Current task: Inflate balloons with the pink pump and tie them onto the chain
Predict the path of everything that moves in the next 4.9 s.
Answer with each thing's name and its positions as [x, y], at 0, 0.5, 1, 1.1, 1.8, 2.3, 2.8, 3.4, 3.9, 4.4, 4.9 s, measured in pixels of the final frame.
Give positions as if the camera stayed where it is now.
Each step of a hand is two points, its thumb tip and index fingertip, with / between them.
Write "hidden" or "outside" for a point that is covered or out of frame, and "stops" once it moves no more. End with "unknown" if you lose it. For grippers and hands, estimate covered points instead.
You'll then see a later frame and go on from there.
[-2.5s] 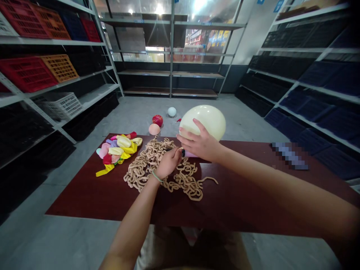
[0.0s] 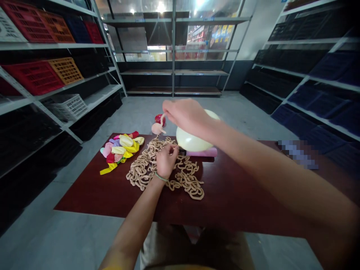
cream balloon: [197, 135] [204, 159] [204, 163] [205, 162] [207, 150] [206, 144] [201, 131] [190, 130] [188, 129] [190, 130] [187, 130]
short beige cord piece: [163, 119] [174, 139] [177, 143] [176, 143] [174, 143] [177, 144] [178, 143] [179, 149] [180, 146] [184, 145] [186, 148]
left hand: [177, 147]/[177, 148] [176, 146]/[176, 145] [177, 147]/[179, 148] [176, 146]/[177, 147] [175, 146]/[176, 149] [177, 145]/[177, 148] [178, 144]/[177, 148] [179, 146]/[178, 150] [178, 145]/[177, 146] [180, 150]/[185, 144] [184, 150]/[186, 152]

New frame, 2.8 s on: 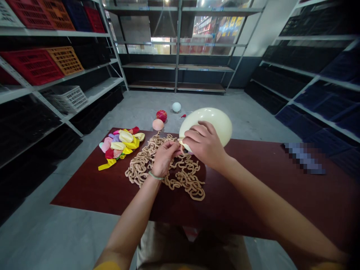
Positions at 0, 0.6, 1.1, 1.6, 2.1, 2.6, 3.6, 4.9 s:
cream balloon: [206, 130] [194, 127] [192, 127] [194, 128] [191, 128] [194, 130] [210, 146] [190, 126]
short beige cord piece: [181, 142] [181, 147] [183, 144] [187, 144] [189, 147] [188, 149] [181, 141] [177, 144]
left hand: [181, 142]/[179, 146] [181, 144]/[180, 148] [180, 143]/[179, 145] [183, 149]/[188, 143] [187, 149]/[188, 151] [189, 149]/[188, 155] [184, 143]/[184, 154] [181, 144]/[179, 147]
right hand: [188, 142]/[183, 145] [186, 153]/[183, 148] [193, 152]/[189, 151] [193, 148]/[193, 150] [195, 145]/[194, 149] [180, 143]/[187, 143] [190, 141]/[189, 144] [189, 145]/[184, 145]

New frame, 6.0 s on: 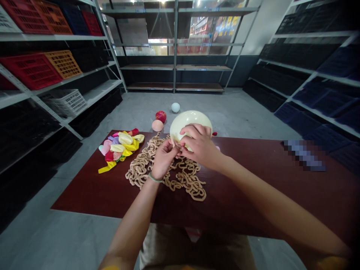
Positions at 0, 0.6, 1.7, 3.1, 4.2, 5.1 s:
cream balloon: [191, 128] [178, 126] [190, 127] [193, 123] [184, 126] [184, 126]
left hand: [181, 146]/[179, 147] [178, 145]/[176, 146] [183, 150]/[178, 149] [180, 144]/[178, 145] [193, 129]/[192, 122] [135, 151]/[134, 146]
right hand: [182, 145]/[185, 147] [182, 146]/[183, 147] [184, 146]/[187, 148] [207, 143]/[209, 129] [220, 131]/[216, 126] [164, 161]/[161, 164]

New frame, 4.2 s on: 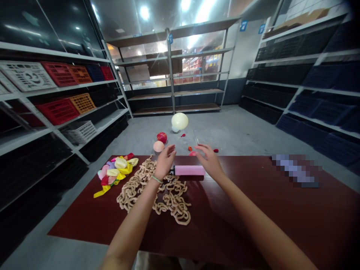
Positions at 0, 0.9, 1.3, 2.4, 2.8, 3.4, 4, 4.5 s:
yellow balloon: hidden [129, 169] [128, 169] [173, 170] [184, 173] [174, 168] [152, 160] [140, 161]
left hand: [176, 152]/[176, 145] [129, 174]/[128, 169] [128, 172]/[128, 171] [167, 163]/[167, 163] [181, 172]/[185, 179] [176, 168]/[179, 166] [157, 159]/[154, 156] [147, 158]/[141, 157]
right hand: [197, 152]/[194, 148] [151, 183]/[150, 185] [154, 182]/[152, 185] [189, 170]/[188, 169] [192, 171]/[190, 170] [182, 181]/[178, 179] [189, 175]/[184, 165] [191, 181]/[188, 167]

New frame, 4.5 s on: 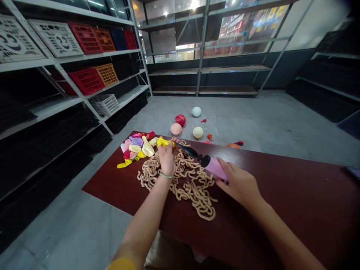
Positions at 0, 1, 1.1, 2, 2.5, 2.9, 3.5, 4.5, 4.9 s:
pink hand pump: [214, 167] [209, 167] [205, 169] [204, 171] [211, 169] [214, 169] [210, 168] [221, 163] [210, 165]
yellow balloon: [163, 142] [168, 147] [167, 149] [156, 140] [141, 144] [138, 139] [155, 140] [138, 139] [161, 139]
left hand: [171, 140]/[164, 138] [177, 143]/[178, 140] [174, 143]/[180, 144] [174, 145]/[178, 152] [163, 146]/[167, 151] [161, 142]/[165, 148] [171, 144]/[175, 149] [166, 144]/[166, 147] [180, 145]/[182, 150]
right hand: [220, 176]/[219, 159] [215, 176]/[212, 159] [211, 178]/[209, 161] [209, 178]/[210, 166] [215, 175]/[220, 166] [218, 175]/[222, 162] [215, 174]/[218, 162] [230, 168]/[232, 159] [218, 171]/[220, 162]

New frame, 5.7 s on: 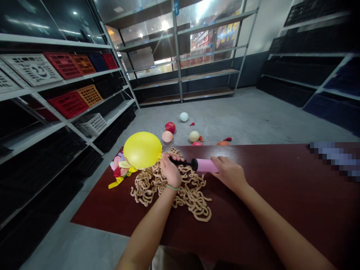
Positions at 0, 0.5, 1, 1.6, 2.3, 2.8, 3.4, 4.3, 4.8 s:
pink hand pump: [204, 165] [196, 170] [207, 165] [207, 164] [207, 165] [198, 169] [196, 170] [198, 169] [202, 169]
yellow balloon: [142, 150] [138, 154] [123, 157] [125, 155] [125, 153] [144, 139] [130, 149] [151, 134] [122, 164]
left hand: [166, 153]/[169, 157] [164, 155]/[168, 160] [151, 153]/[154, 157] [155, 152]/[156, 156] [155, 152]/[158, 156] [166, 154]/[170, 159] [162, 154]/[166, 158] [166, 153]/[172, 159] [156, 153]/[160, 157]
right hand: [214, 168]/[213, 160] [203, 175]/[205, 165] [217, 167]/[216, 158] [219, 166]/[216, 157] [219, 166]/[216, 158] [205, 174]/[205, 164] [205, 175]/[204, 164] [207, 173]/[205, 163] [211, 173]/[211, 165]

